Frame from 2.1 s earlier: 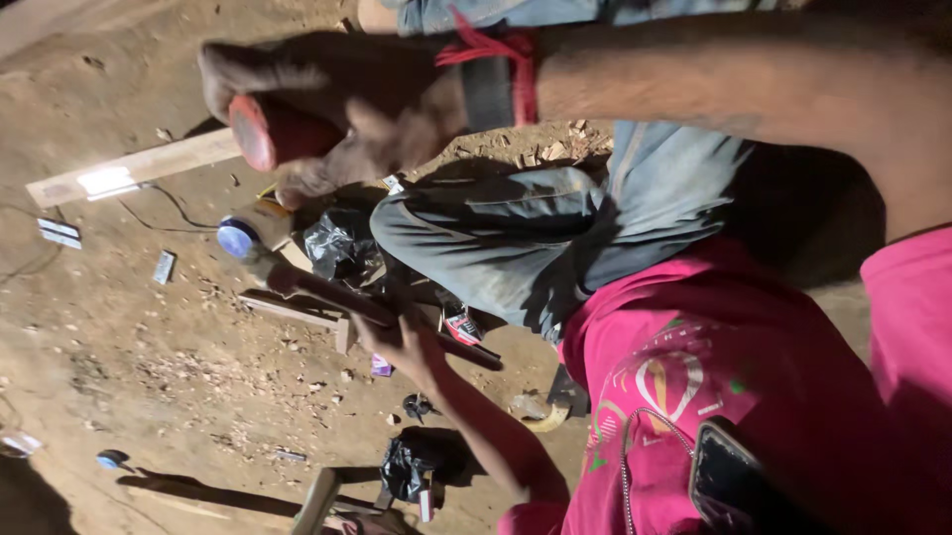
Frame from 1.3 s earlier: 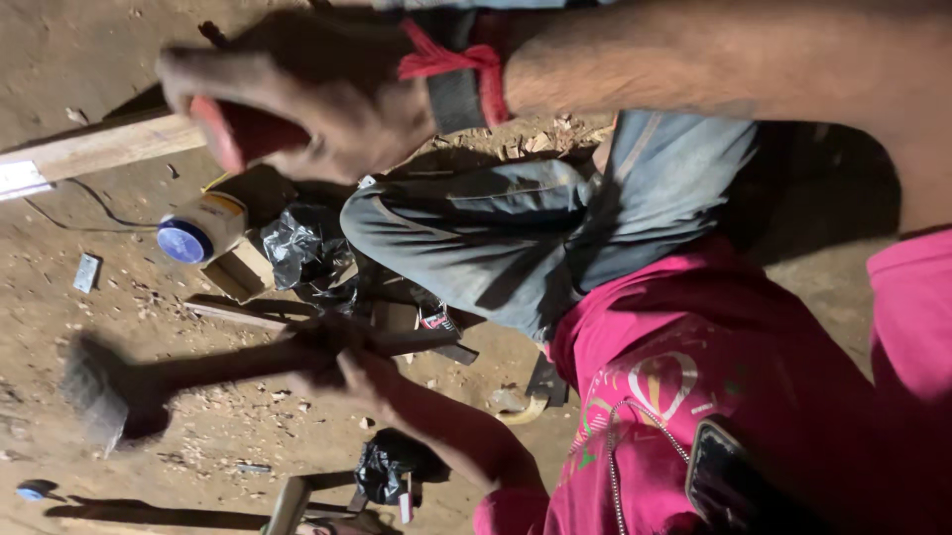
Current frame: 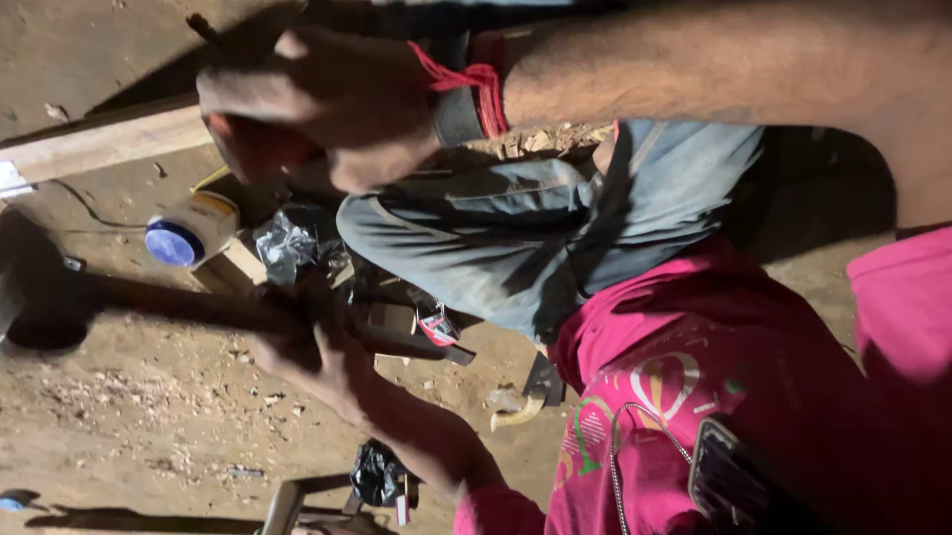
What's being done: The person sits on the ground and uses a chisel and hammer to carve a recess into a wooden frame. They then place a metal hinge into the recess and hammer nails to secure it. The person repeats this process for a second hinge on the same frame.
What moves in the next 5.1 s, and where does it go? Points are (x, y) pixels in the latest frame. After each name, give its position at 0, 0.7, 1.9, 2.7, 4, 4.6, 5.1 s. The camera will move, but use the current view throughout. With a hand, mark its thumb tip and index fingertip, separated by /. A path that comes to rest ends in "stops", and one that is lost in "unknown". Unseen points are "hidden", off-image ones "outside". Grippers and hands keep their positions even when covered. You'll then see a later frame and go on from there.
chisel with orange-red handle: (259, 146) (280, 171) (301, 176) (318, 168) (296, 155) (273, 121) (282, 190)
wooden-handled hammer: (193, 308) (306, 291) (328, 278) (316, 288) (344, 275) (397, 311) (253, 343)
left hand: (311, 284)/(301, 292) (363, 299)/(343, 281) (390, 302)/(375, 283) (382, 293)/(364, 285) (403, 272)/(387, 276) (432, 302)/(416, 293) (346, 330)/(311, 306)
right hand: (328, 142)/(221, 88) (309, 174)/(277, 161) (348, 170)/(267, 152) (350, 172)/(297, 144) (298, 154)/(298, 138) (287, 147)/(215, 53) (316, 202)/(256, 156)

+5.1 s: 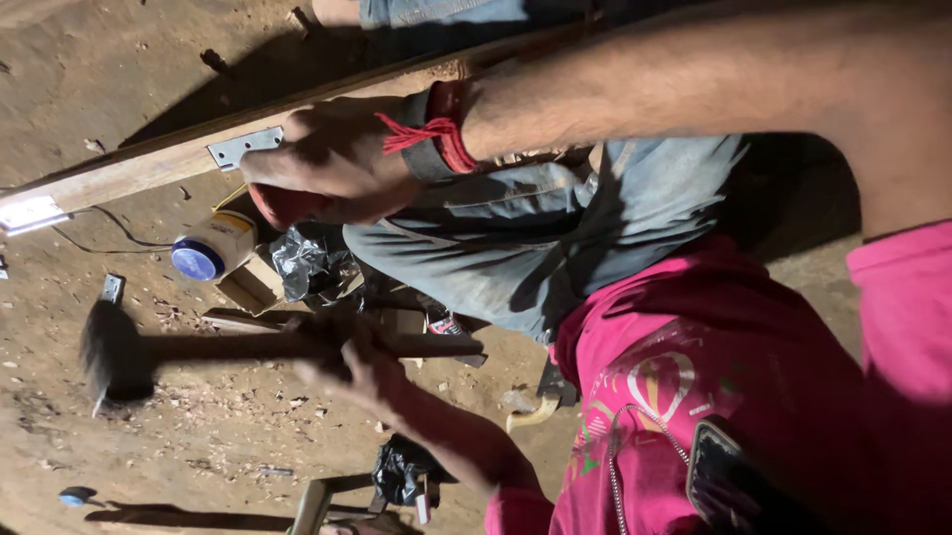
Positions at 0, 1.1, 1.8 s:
chisel with orange-red handle: (286, 204) (584, 55) (593, 58)
wooden-handled hammer: (260, 348) (430, 307) (407, 250)
left hand: (348, 335)/(315, 312) (455, 296)/(441, 296) (446, 248)/(419, 239)
right hand: (318, 213)/(260, 173) (781, 45)/(680, 61) (709, 31)/(677, 42)

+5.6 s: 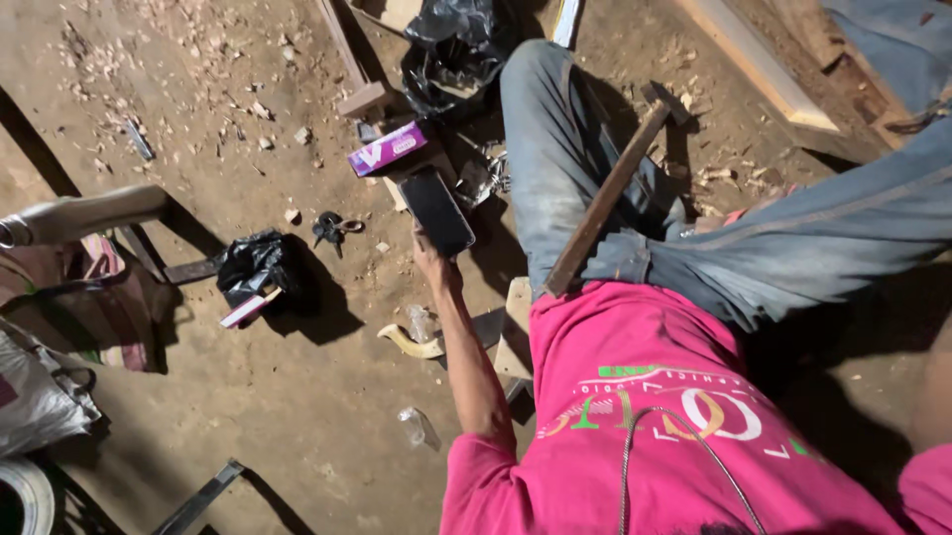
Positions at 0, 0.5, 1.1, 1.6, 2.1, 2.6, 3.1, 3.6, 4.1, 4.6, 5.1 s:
chisel with orange-red handle: hidden hidden outside (931, 155) (875, 131) (844, 104) (823, 108) (806, 128) (806, 114) (817, 113) (797, 121)
smartphone: (437, 211) (434, 210) (418, 214) (416, 206) (418, 213) (414, 237) (413, 237) (407, 224) (409, 234) (413, 238) (404, 223)
left hand: (403, 213)/(414, 189) (454, 229)/(415, 200) (410, 190)/(370, 195) (427, 229)/(385, 232) (449, 227)/(384, 227) (444, 248)/(376, 247) (441, 251)/(389, 254) (428, 218)/(372, 212) (431, 241)/(366, 245) (448, 258)/(398, 256) (427, 218)/(367, 217)

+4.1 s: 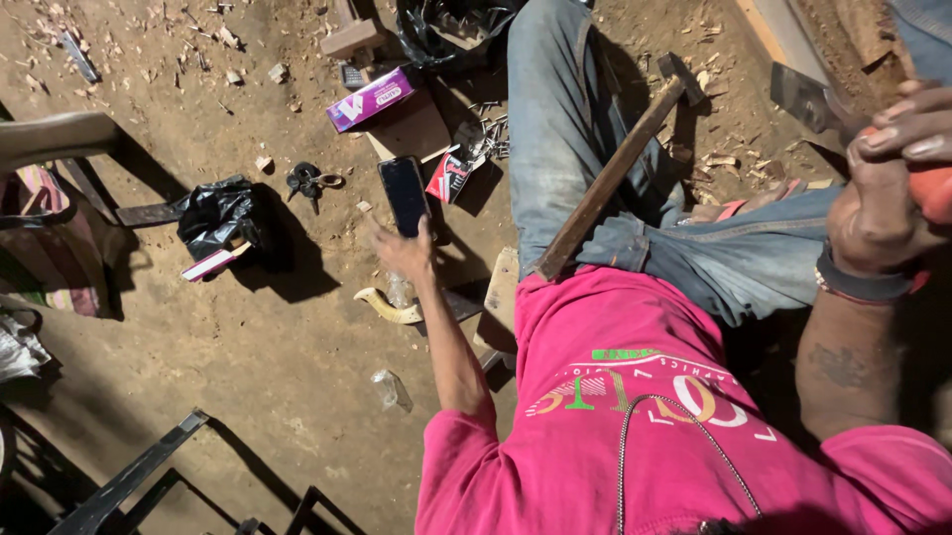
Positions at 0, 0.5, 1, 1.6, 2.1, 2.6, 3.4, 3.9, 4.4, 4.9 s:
chisel with orange-red handle: (857, 126) (868, 126) (848, 133) (832, 121) (837, 122) (884, 144) (750, 142) (608, 128) (736, 193) (750, 180)
smartphone: (405, 196) (408, 201) (400, 185) (406, 201) (406, 200) (398, 178) (407, 150) stops
long wooden frame with hinges: (781, 42) (781, 42) (781, 42) (781, 42) (781, 42) (781, 42) (781, 42) (781, 42) outside outside
left hand: (429, 207)/(360, 206) (446, 227)/(393, 220) (427, 182)/(363, 176) (438, 227)/(385, 221) (443, 226)/(386, 224) (429, 198)/(372, 192) (657, 155)/(664, 153) (606, 192)/(601, 142) (688, 238)/(710, 203) (701, 225)/(727, 193)
right hand: (869, 146)/(878, 135) (891, 146)/(907, 131) (865, 136)/(889, 134) (865, 138)/(874, 125) (869, 136)/(881, 112) (896, 138)/outside (640, 256)/(631, 250) (837, 159)/(894, 126) (871, 132)/outside (871, 150)/(920, 125)

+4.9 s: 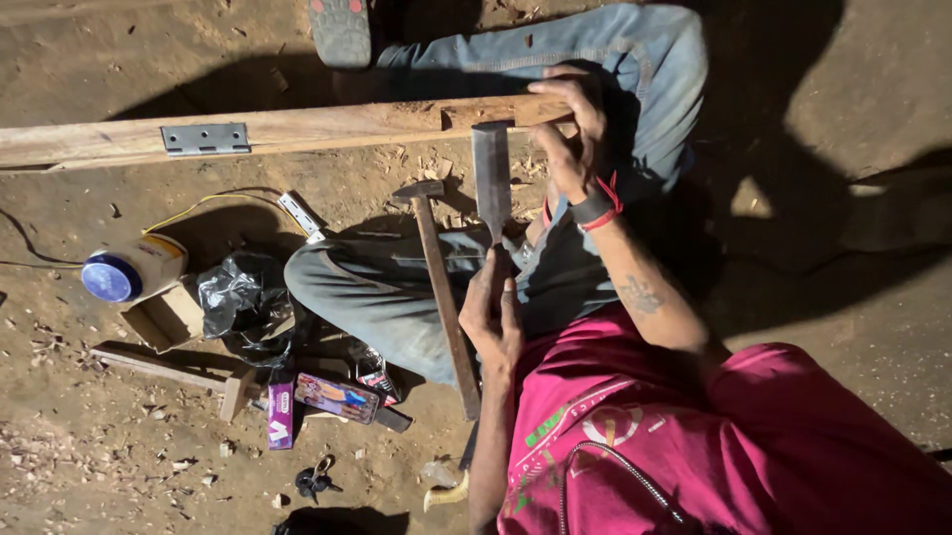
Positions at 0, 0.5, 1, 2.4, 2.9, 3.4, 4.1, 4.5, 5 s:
chisel with orange-red handle: (495, 227) (500, 221) (488, 222) (485, 217) (503, 218) (499, 213) (495, 214) (495, 226) (474, 230)
left hand: (506, 281)/(492, 251) (505, 277)/(490, 244) (502, 271)/(488, 245) (505, 259)/(492, 235) (517, 259)/(502, 237) (496, 254)/(479, 230) (504, 249)/(488, 227) (501, 272)/(487, 241) (481, 279)/(466, 252)
right hand: (536, 126)/(538, 89) (532, 92)/(538, 87) (535, 97)/(539, 90) (533, 97)/(538, 90) (527, 101)/(533, 92) (531, 94)/(536, 88) (532, 98)/(535, 89) (535, 100)/(537, 94) (538, 86)/(559, 71)

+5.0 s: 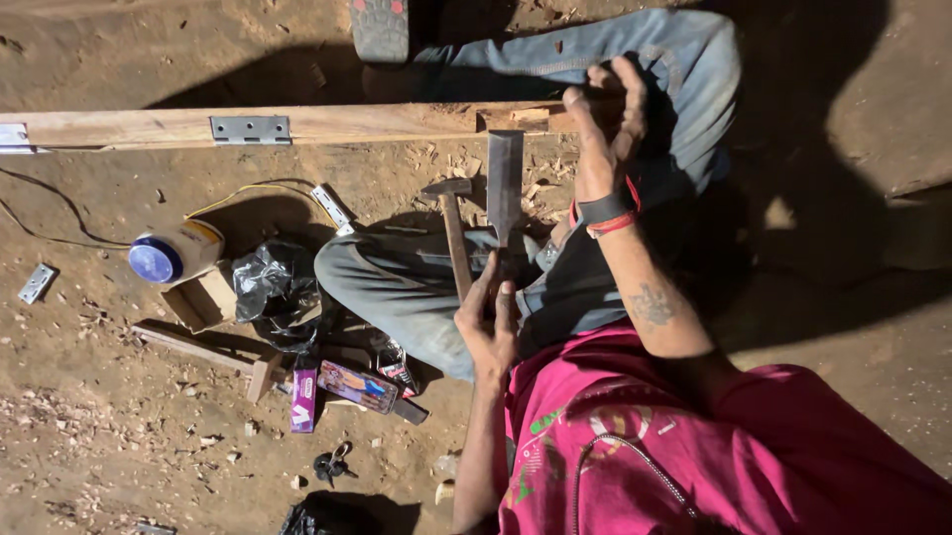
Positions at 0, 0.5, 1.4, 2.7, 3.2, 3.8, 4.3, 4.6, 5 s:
chisel with orange-red handle: (503, 233) (504, 230) (501, 218) (494, 234) (490, 223) (493, 218) (485, 211) (495, 215) (394, 251)
left hand: (507, 282)/(494, 255) (507, 277)/(496, 252) (502, 265)/(491, 240) (498, 285)/(483, 256) (492, 273)/(480, 248) (487, 261)/(472, 235) (491, 263)/(479, 237) (499, 254)/(485, 230) (424, 313)/(400, 278)
right hand: (576, 91)/(599, 75) (579, 88)/(597, 99) (582, 89)/(596, 99) (585, 78)/(616, 110) (586, 84)/(600, 105) stops

